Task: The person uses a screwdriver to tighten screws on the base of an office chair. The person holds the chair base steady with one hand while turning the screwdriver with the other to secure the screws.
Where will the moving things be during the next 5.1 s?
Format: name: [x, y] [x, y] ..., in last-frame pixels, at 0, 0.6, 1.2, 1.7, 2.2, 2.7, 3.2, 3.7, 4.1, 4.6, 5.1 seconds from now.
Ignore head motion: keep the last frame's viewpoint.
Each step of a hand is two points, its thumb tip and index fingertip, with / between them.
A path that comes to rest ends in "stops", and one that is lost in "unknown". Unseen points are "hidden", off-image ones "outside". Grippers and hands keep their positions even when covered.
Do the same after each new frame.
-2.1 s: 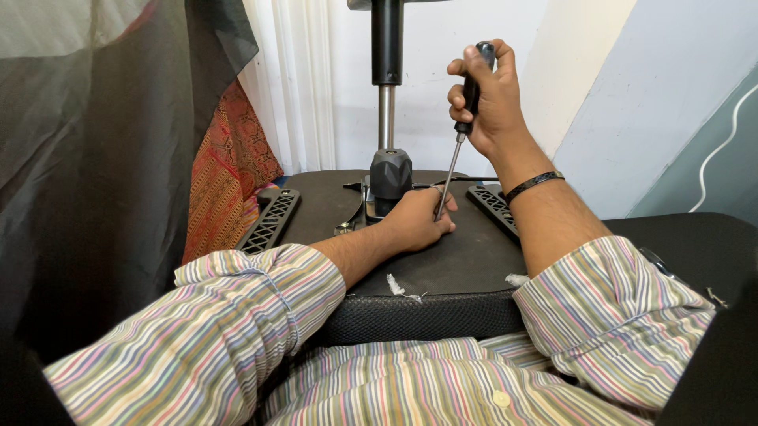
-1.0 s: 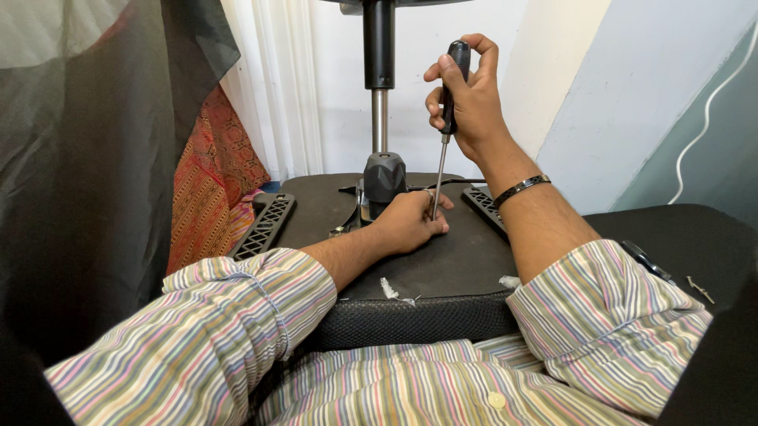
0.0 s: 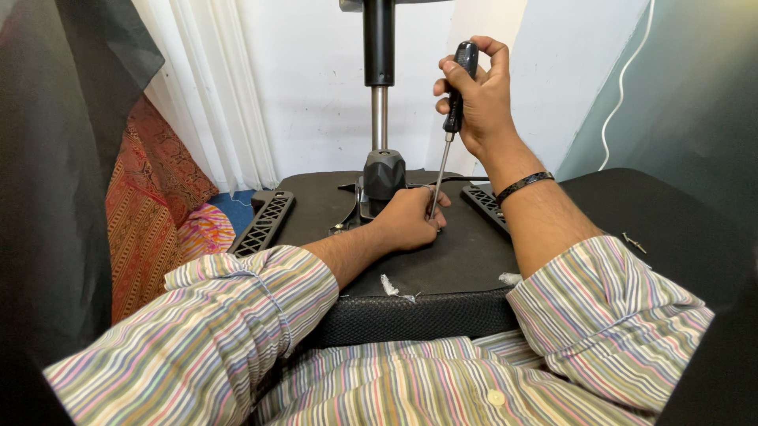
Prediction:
right hand: [447, 63]/[471, 39] [458, 60]/[469, 33] [470, 64]/[465, 43] [457, 54]/[465, 31] [446, 51]/[463, 25] [473, 44]/[467, 37] [472, 36]/[466, 38] [486, 46]/[471, 36] [471, 58]/[464, 44] [469, 54]/[454, 36] [463, 52]/[462, 47]

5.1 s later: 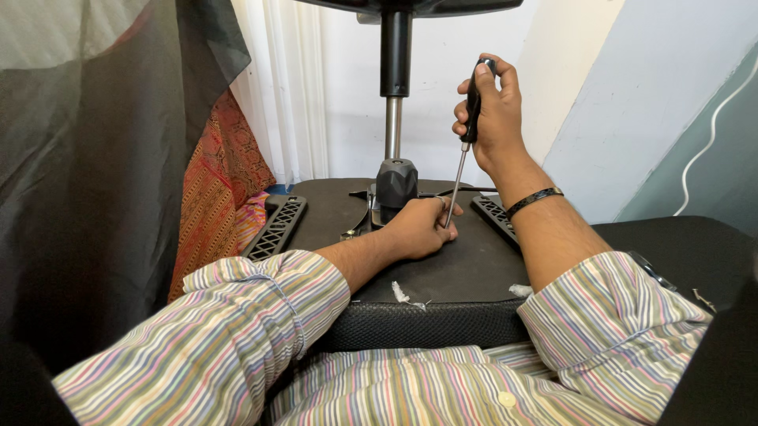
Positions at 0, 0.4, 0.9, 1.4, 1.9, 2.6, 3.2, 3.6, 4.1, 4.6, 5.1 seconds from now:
right hand: [481, 65]/[480, 61] [477, 67]/[484, 58] [503, 52]/[472, 56] [493, 45]/[458, 65] [474, 51]/[458, 76] [456, 60]/[451, 62] [467, 60]/[467, 46] [472, 59]/[465, 66] [465, 60]/[458, 77] [517, 48]/[458, 67] [488, 54]/[468, 65]

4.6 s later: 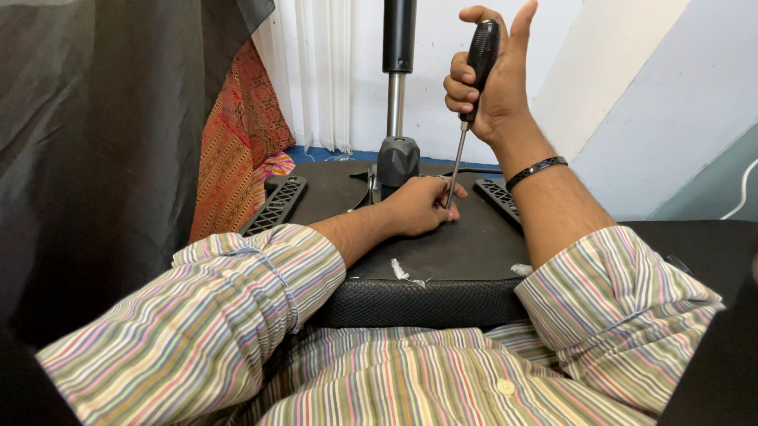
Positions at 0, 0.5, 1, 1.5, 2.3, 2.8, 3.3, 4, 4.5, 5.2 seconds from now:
black-handled screwdriver: [467, 115] [471, 116] [479, 118] [472, 115] [475, 117] [472, 121] [472, 121] [472, 116] [484, 117] [476, 112]
left hand: [451, 214]/[461, 196] [452, 215]/[460, 197] [453, 218]/[459, 202] [454, 219]/[457, 202] [457, 200]/[464, 193] [461, 206]/[456, 210] [455, 221]/[454, 210] stops
right hand: [535, 12]/[469, 33] [503, 18]/[481, 31] [523, 22]/[491, 46] [516, 6]/[476, 40] [507, 11]/[492, 37] [510, 12]/[481, 38] [504, 7]/[480, 47] [518, 17]/[478, 34] [541, 22]/[492, 33] [526, 12]/[484, 28]

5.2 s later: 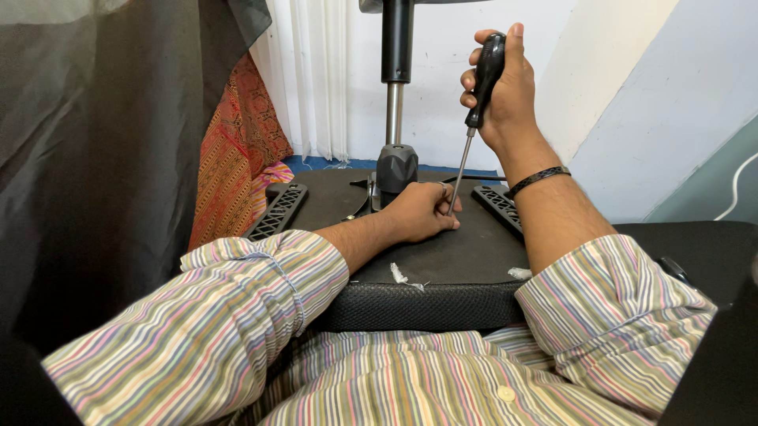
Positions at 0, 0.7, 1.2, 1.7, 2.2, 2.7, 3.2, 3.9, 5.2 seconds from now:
right hand: [520, 26]/[480, 40] [519, 28]/[489, 37] [495, 35]/[480, 28] [517, 45]/[491, 33] [507, 36]/[473, 31] [491, 37]/[483, 35] [504, 34]/[480, 39] [503, 51]/[489, 31] [501, 38]/[484, 39]

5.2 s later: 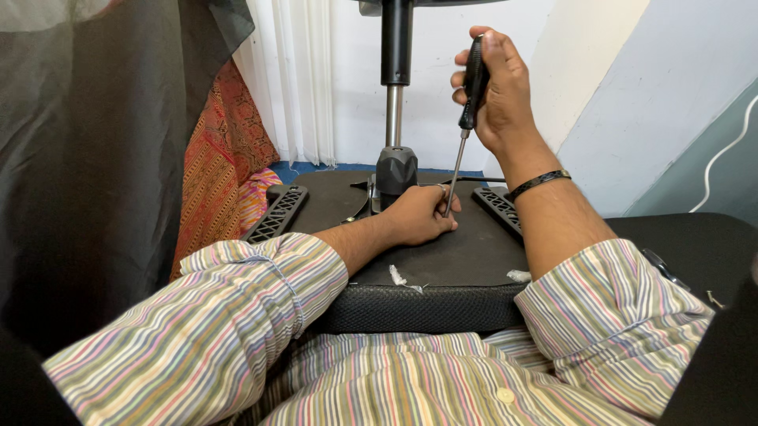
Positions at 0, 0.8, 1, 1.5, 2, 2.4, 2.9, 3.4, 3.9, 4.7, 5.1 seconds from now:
left hand: [455, 224]/[454, 212] [456, 224]/[454, 210] [456, 221]/[454, 211] [454, 220]/[453, 206] [443, 214]/[455, 207] [453, 221]/[455, 209] [449, 221]/[454, 209] [453, 223]/[451, 206] [458, 199]/[451, 206] [452, 200]/[455, 208] [452, 201]/[454, 209]
right hand: [494, 38]/[476, 38] [507, 33]/[472, 27] [481, 33]/[484, 33] [491, 39]/[482, 31] [467, 34]/[477, 28] [471, 33]/[478, 37] [503, 28]/[477, 32] [483, 48]/[469, 42] [477, 45]/[477, 36] [484, 33]/[474, 46] [492, 21]/[471, 53]

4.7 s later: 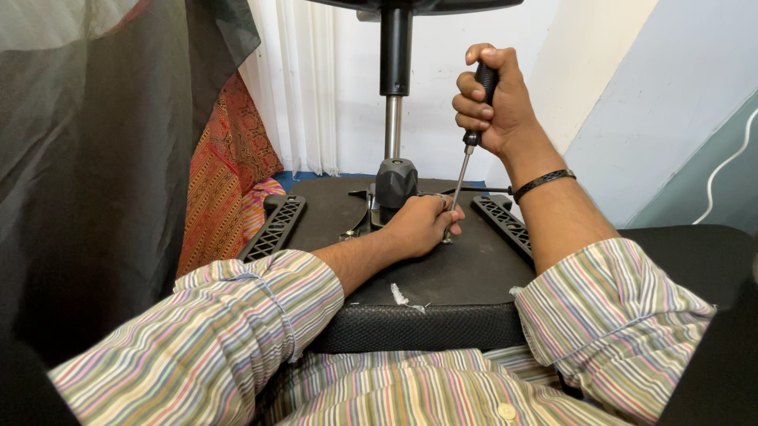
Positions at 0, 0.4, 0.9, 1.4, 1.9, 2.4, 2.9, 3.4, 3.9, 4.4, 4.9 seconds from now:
left hand: [453, 212]/[457, 219] [453, 212]/[455, 220] [457, 217]/[455, 220] [454, 237]/[455, 221] [453, 238]/[454, 225] [453, 236]/[455, 223] [447, 233]/[455, 216] [449, 231]/[457, 220] [447, 232]/[457, 218] [450, 218]/[454, 218] [453, 219]/[453, 223]
right hand: [484, 48]/[474, 60] [492, 36]/[472, 67] [502, 45]/[483, 65] [474, 45]/[457, 64] [489, 38]/[469, 64] [472, 39]/[449, 62] [464, 48]/[464, 63] [489, 37]/[468, 57] [472, 41]/[461, 64] [474, 48]/[469, 73] [473, 45]/[457, 66]

